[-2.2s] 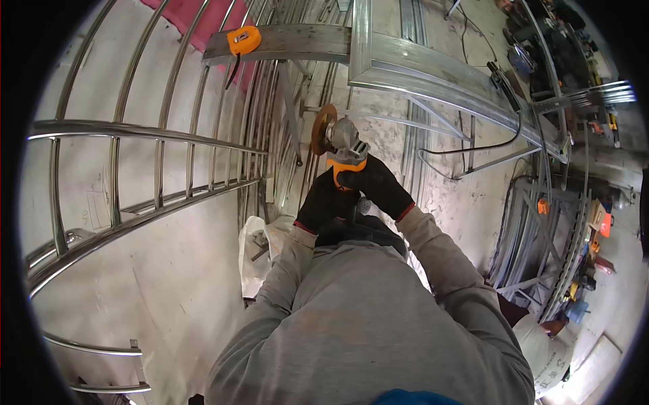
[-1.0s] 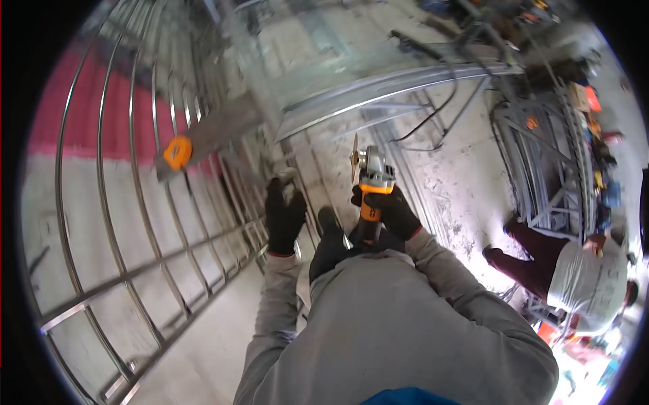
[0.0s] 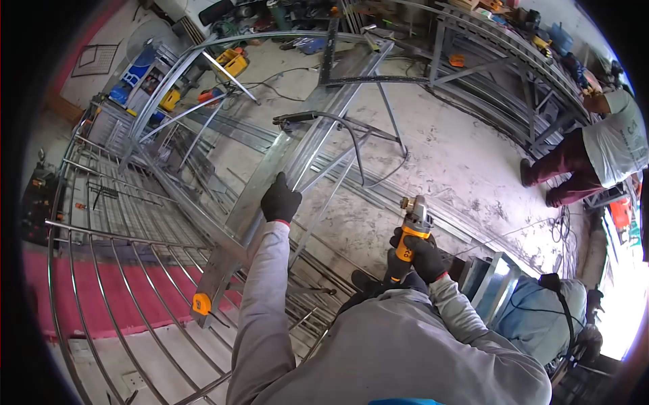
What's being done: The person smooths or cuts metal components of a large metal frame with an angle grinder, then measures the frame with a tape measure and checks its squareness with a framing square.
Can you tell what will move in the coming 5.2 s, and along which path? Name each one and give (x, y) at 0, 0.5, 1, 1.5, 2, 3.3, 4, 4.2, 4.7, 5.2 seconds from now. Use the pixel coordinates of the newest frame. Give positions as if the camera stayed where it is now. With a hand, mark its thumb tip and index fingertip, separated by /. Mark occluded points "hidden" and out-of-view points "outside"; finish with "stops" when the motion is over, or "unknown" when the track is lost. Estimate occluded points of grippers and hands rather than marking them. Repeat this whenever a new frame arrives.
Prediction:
orange angle grinder: (411, 235) (412, 234) (410, 234) (407, 236) (403, 241) (293, 296) (294, 293) (297, 292) (334, 240) (343, 254)
large rectangular steel tube frame: (307, 150) (308, 153) (308, 160) (312, 162) (316, 165) (314, 178) stops
left hand: (294, 193)/(283, 176) (295, 195)/(284, 178) (297, 200)/(285, 185) (301, 202)/(289, 185) (302, 200)/(291, 183) (331, 304)/(321, 291) (341, 303)/(333, 289) (341, 307)/(337, 293) (338, 290)/(337, 274) (350, 306)/(350, 291)
right hand: (409, 240)/(404, 227) (409, 237)/(403, 227) (408, 238)/(402, 227) (403, 240)/(399, 228) (404, 242)/(396, 229) (299, 312)/(290, 299) (302, 308)/(299, 289) (307, 313)/(304, 294) (337, 278)/(336, 251) (337, 274)/(334, 260)

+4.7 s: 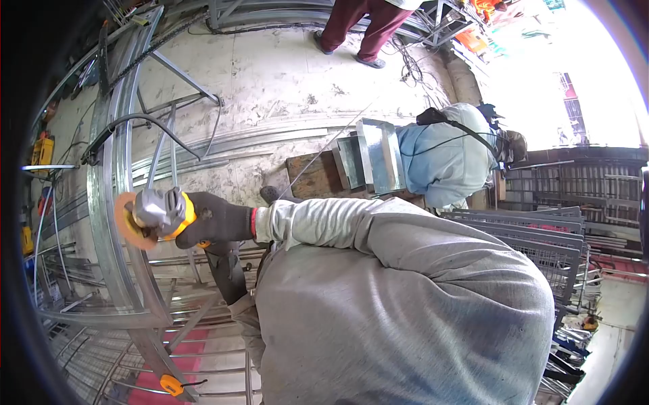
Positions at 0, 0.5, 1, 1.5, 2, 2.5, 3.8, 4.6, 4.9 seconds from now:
orange angle grinder: (177, 218) (188, 222) (195, 263) (205, 285) (197, 259) (219, 187) (218, 177) (207, 184) (197, 192)
large rectangular steel tube frame: (124, 167) (124, 167) (124, 167) (124, 167) (124, 167) (131, 170) (141, 164) (152, 156) (149, 154)
left hand: (229, 259)/(216, 246) (242, 264)/(232, 250) (247, 263)/(229, 259) (252, 269)/(241, 269) (213, 300)/(202, 301) (137, 215)/(119, 217) (146, 215)/(132, 219) (151, 212)/(130, 214) (149, 219)/(126, 217)
right hand: (185, 249)/(169, 225) (186, 246)/(179, 234) (192, 283)/(184, 280) (207, 309)/(202, 307) (204, 274)/(194, 268) (218, 198)/(206, 186) (219, 191)/(206, 180) (202, 191)/(194, 182) (193, 198)/(182, 191)

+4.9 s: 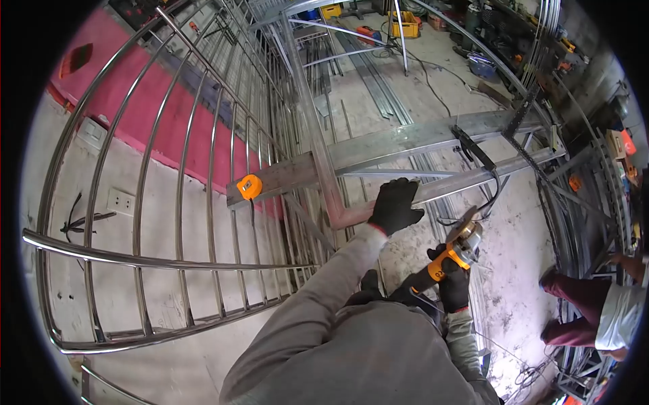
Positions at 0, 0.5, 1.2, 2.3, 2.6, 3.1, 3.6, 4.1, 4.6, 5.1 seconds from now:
orange angle grinder: (449, 261) (385, 260) (358, 272) (350, 275) (346, 271) (347, 269) stops
large rectangular steel tube frame: (451, 184) (434, 187) stops
left hand: (418, 210)/(417, 185) (390, 295)/(393, 281) (374, 313)/(371, 301) (370, 298)/(368, 287) (364, 286)/(358, 274) (372, 286)/(359, 273) stops
right hand: (448, 262)/(445, 245) (376, 270)/(372, 258) (348, 282)/(344, 273) (344, 295)/(343, 274) (349, 281)/(350, 248) (336, 257)/(345, 240) (337, 256)/(345, 238) stops

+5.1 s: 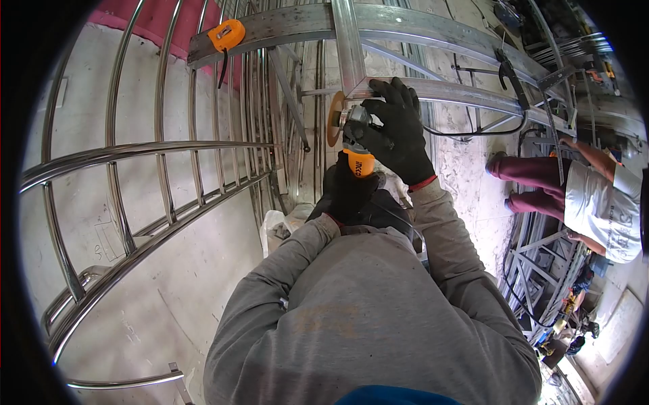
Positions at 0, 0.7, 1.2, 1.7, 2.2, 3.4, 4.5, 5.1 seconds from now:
orange angle grinder: (357, 151) (358, 151) (357, 151) (357, 150) (358, 151) (357, 150) (358, 150) (370, 156)
left hand: (377, 177)/(361, 157) (376, 176)/(362, 155) (377, 177)/(358, 156) (377, 176)/(362, 157) (376, 174)/(360, 158) (377, 177)/(362, 159) (375, 178)/(362, 161) (387, 181)/(375, 159)
right hand: (353, 132)/(366, 108) (355, 130)/(366, 108) (356, 129)/(367, 109) (354, 129)/(366, 107) (356, 129)/(368, 107) (356, 128)/(367, 106) (359, 127)/(368, 103) (423, 142)/(429, 121)

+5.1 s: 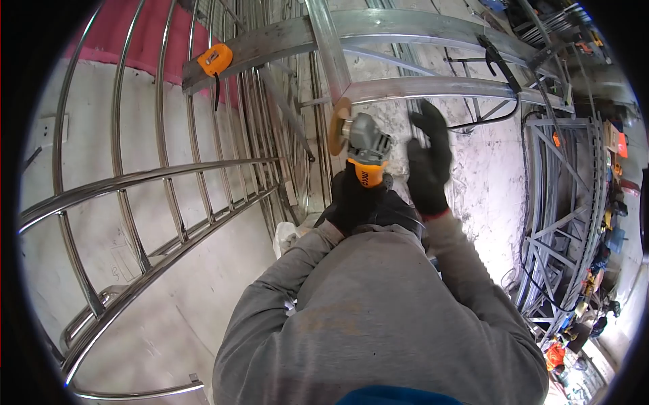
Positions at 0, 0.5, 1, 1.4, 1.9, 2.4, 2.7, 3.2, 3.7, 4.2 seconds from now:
orange angle grinder: (366, 160) (484, 215) (519, 253) (538, 277) (559, 304) (560, 275) (573, 298) (553, 352) (530, 378) (503, 388)
left hand: (385, 182)/(371, 162) (449, 225)/(460, 203) (486, 229)/(485, 220) (517, 257)/(520, 245) (548, 289)/(539, 291) (557, 267)/(549, 265) (566, 287)/(561, 287) (550, 337)/(545, 336) (528, 366)/(525, 365) (502, 380)/(501, 379)
right hand: (410, 140)/(414, 118) (465, 207)/(463, 195) (521, 249)/(521, 241) (536, 270)/(537, 262) (488, 272)/(483, 255) (497, 303)/(499, 303) (532, 343)/(530, 344) (515, 361)/(512, 363) (504, 381)/(502, 385) (489, 347)/(486, 347)

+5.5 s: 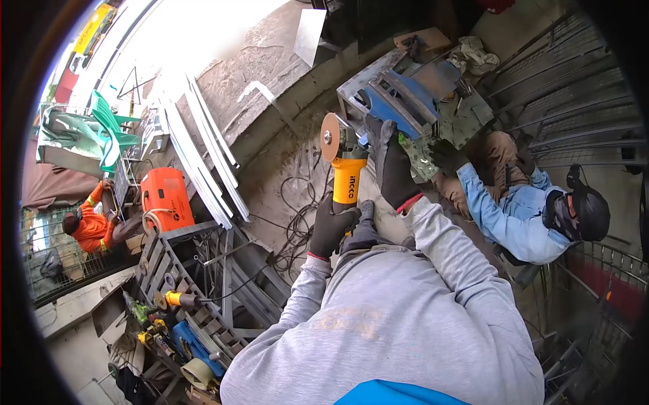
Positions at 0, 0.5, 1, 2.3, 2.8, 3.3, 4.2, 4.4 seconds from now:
orange angle grinder: (348, 174) (358, 188) (408, 180) (449, 150) (449, 150) hidden hidden hidden
left hand: (356, 211)/(353, 204) (357, 223)/(351, 215) (391, 203)/(383, 193) (396, 226)/(398, 217) (469, 269)/(465, 264) (525, 310)/(521, 309) (559, 333)/(559, 332) (586, 318)/(583, 319)
right hand: (391, 127)/(374, 119) (374, 162)/(375, 142) (461, 266)/(460, 262) (429, 345)/(426, 340) (472, 336)/(474, 334) (485, 399)/(484, 390) outside outside

